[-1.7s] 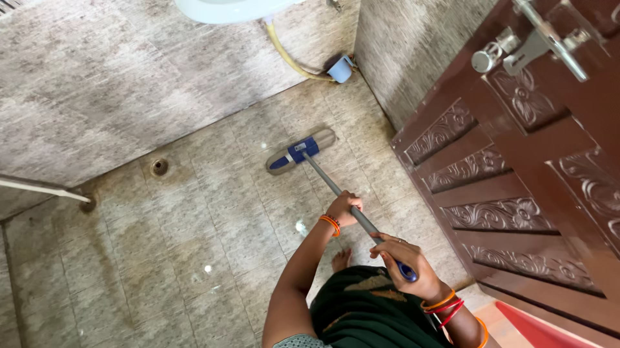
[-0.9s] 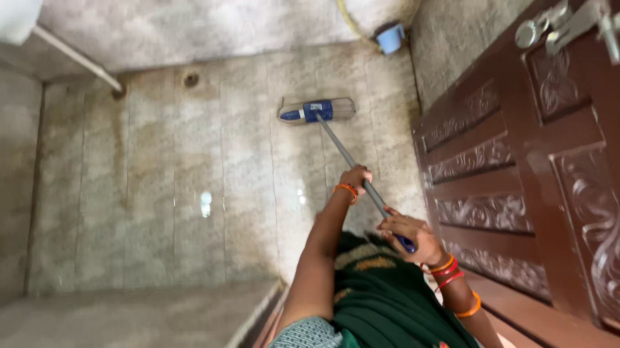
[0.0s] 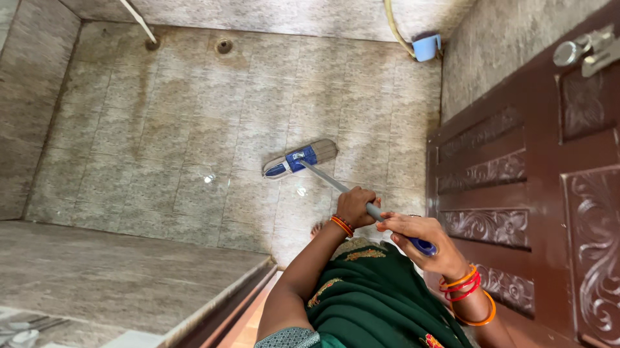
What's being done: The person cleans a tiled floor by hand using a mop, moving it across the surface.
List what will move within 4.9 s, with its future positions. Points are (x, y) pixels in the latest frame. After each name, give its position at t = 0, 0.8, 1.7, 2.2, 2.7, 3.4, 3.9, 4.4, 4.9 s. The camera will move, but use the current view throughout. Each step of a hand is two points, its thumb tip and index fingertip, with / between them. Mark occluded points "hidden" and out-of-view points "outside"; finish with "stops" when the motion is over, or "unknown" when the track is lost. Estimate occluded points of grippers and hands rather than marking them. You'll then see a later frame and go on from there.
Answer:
flat mop with blue head and grey handle: (329, 180) (276, 122) (318, 232) (274, 203) (230, 147) (311, 179) (397, 250) (384, 213) (346, 136)
left hand: (379, 202)/(371, 205) (315, 164)/(313, 158) (369, 250)/(365, 244) (321, 230)/(317, 223) (275, 176)/(274, 169) (367, 207)/(355, 201) (431, 291)/(422, 270) (414, 256)/(409, 253) (361, 189)/(358, 186)
right hand: (394, 237)/(382, 224) (317, 190)/(313, 180) (395, 302)/(387, 300) (322, 278)/(312, 275) (275, 207)/(266, 206) (377, 242)/(369, 237) outside (410, 294)/(415, 283) (342, 200)/(339, 192)

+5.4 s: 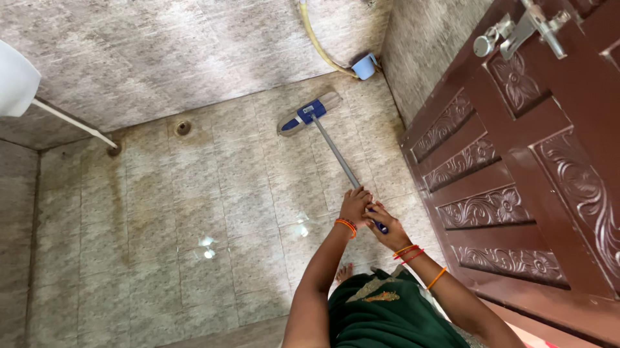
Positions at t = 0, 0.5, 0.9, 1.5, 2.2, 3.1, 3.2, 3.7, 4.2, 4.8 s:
flat mop with blue head and grey handle: (337, 154) (398, 210) (419, 227) (340, 146) (352, 148) (368, 190) (352, 176) (319, 124) (338, 142) (407, 218)
left hand: (371, 219)/(371, 201) (444, 260)/(440, 246) (462, 279)/(459, 265) (379, 203)/(377, 197) (394, 199)/(390, 196) (416, 236)/(410, 236) (398, 220)/(392, 220) (358, 175)/(356, 173) (384, 184)/(376, 183) (459, 267)/(453, 260)
right hand: (366, 222)/(364, 214) (448, 286)/(438, 272) (474, 312)/(461, 307) (370, 215)/(361, 211) (402, 223)/(397, 214) (414, 263)/(403, 260) (392, 241)/(380, 238) (352, 194)/(350, 177) (383, 214)/(382, 197) (470, 299)/(453, 291)

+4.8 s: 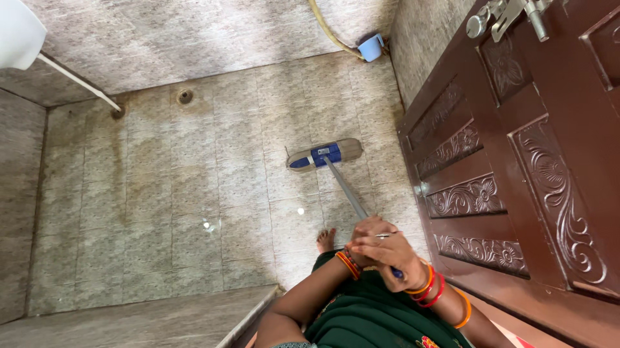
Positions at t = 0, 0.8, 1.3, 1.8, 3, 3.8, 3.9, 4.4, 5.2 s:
flat mop with blue head and grey handle: (344, 185) (308, 131) (322, 127) (363, 177) (344, 114) (374, 190) (376, 198) (352, 162) (351, 128)
left hand: (395, 239)/(391, 232) (346, 175)/(338, 176) (367, 178)/(363, 170) (412, 244)/(417, 237) (358, 174)/(355, 173) (411, 266)/(417, 252) (412, 272)/(419, 254) (386, 221)/(387, 214) (371, 197)/(370, 194)
right hand: (380, 258)/(359, 247) (323, 191)/(312, 188) (350, 191)/(340, 187) (404, 264)/(390, 253) (336, 192)/(335, 182) (400, 265)/(397, 254) (403, 272)/(396, 263) (357, 237)/(352, 230) (350, 212)/(348, 193)

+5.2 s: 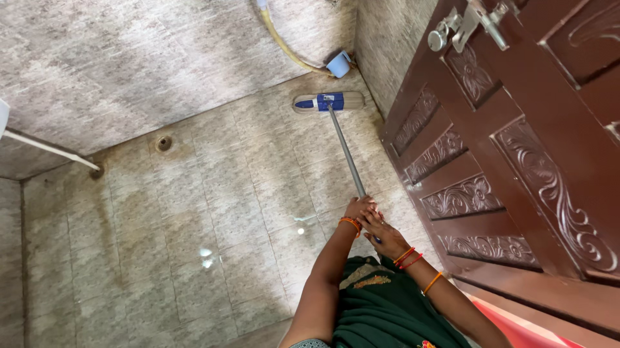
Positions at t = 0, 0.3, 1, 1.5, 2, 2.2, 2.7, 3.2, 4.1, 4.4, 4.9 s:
flat mop with blue head and grey handle: (346, 151) (362, 177) (385, 204) (323, 153) (320, 153) (328, 166) (367, 221) (327, 197) (304, 157) (333, 188) (369, 211)
left hand: (380, 213)/(377, 210) (403, 231)/(400, 225) (441, 252)/(434, 240) (364, 204)/(362, 199) (357, 208)/(355, 209) (367, 216)/(366, 210) (416, 260)/(416, 258) (367, 238)/(366, 234) (353, 209)/(349, 203) (387, 239)/(384, 225) (408, 245)/(408, 243)
right hand: (365, 234)/(358, 216) (399, 255)/(389, 242) (444, 277)/(430, 263) (356, 219)/(344, 211) (345, 233)/(339, 213) (360, 248)/(350, 232) (426, 306)/(412, 292) (360, 274)/(352, 268) (355, 230)/(351, 230) (397, 268)/(382, 265) (452, 319)/(434, 319)

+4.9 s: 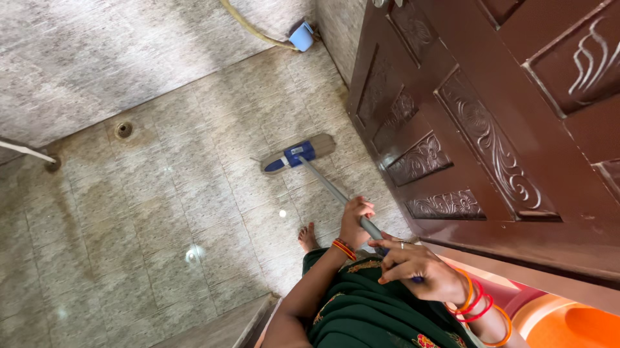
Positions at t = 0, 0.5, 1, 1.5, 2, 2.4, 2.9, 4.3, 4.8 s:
flat mop with blue head and grey handle: (328, 185) (311, 147) (290, 118) (313, 152) (345, 201) (340, 190) (311, 150) (331, 228) (278, 190)
left hand: (371, 216)/(370, 215) (350, 200)/(344, 193) (314, 171)/(314, 171) (347, 196)/(348, 195) (374, 234)/(376, 234) (366, 223)/(365, 223) (336, 187)/(337, 186) (367, 251)/(367, 249) (317, 215)/(317, 214)
right hand: (402, 281)/(385, 282) (348, 228)/(328, 225) (303, 208)/(297, 202) (339, 242)/(340, 243) (376, 302)/(369, 293) (369, 281)/(357, 268) (326, 228)/(319, 222) (396, 318)/(381, 303) (327, 258)/(314, 253)

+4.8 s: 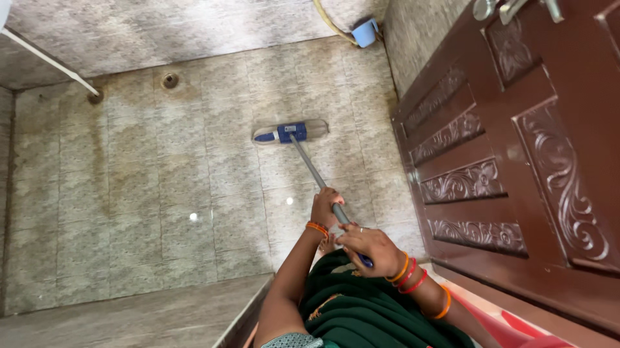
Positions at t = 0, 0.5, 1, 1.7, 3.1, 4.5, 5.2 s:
flat mop with blue head and grey handle: (313, 170) (296, 146) (320, 186) (334, 250) (338, 218) (338, 140) (372, 195)
left hand: (341, 206)/(341, 205) (325, 190)/(326, 188) (355, 209)/(356, 207) (378, 248)/(375, 245) (383, 211)/(381, 208) (361, 182)/(361, 177) (408, 249)/(400, 246)
right hand: (350, 250)/(339, 240) (329, 235)/(320, 229) (380, 266)/(373, 257) (433, 316)/(415, 311) (425, 260)/(416, 261) (369, 218)/(359, 212) (406, 283)/(405, 278)

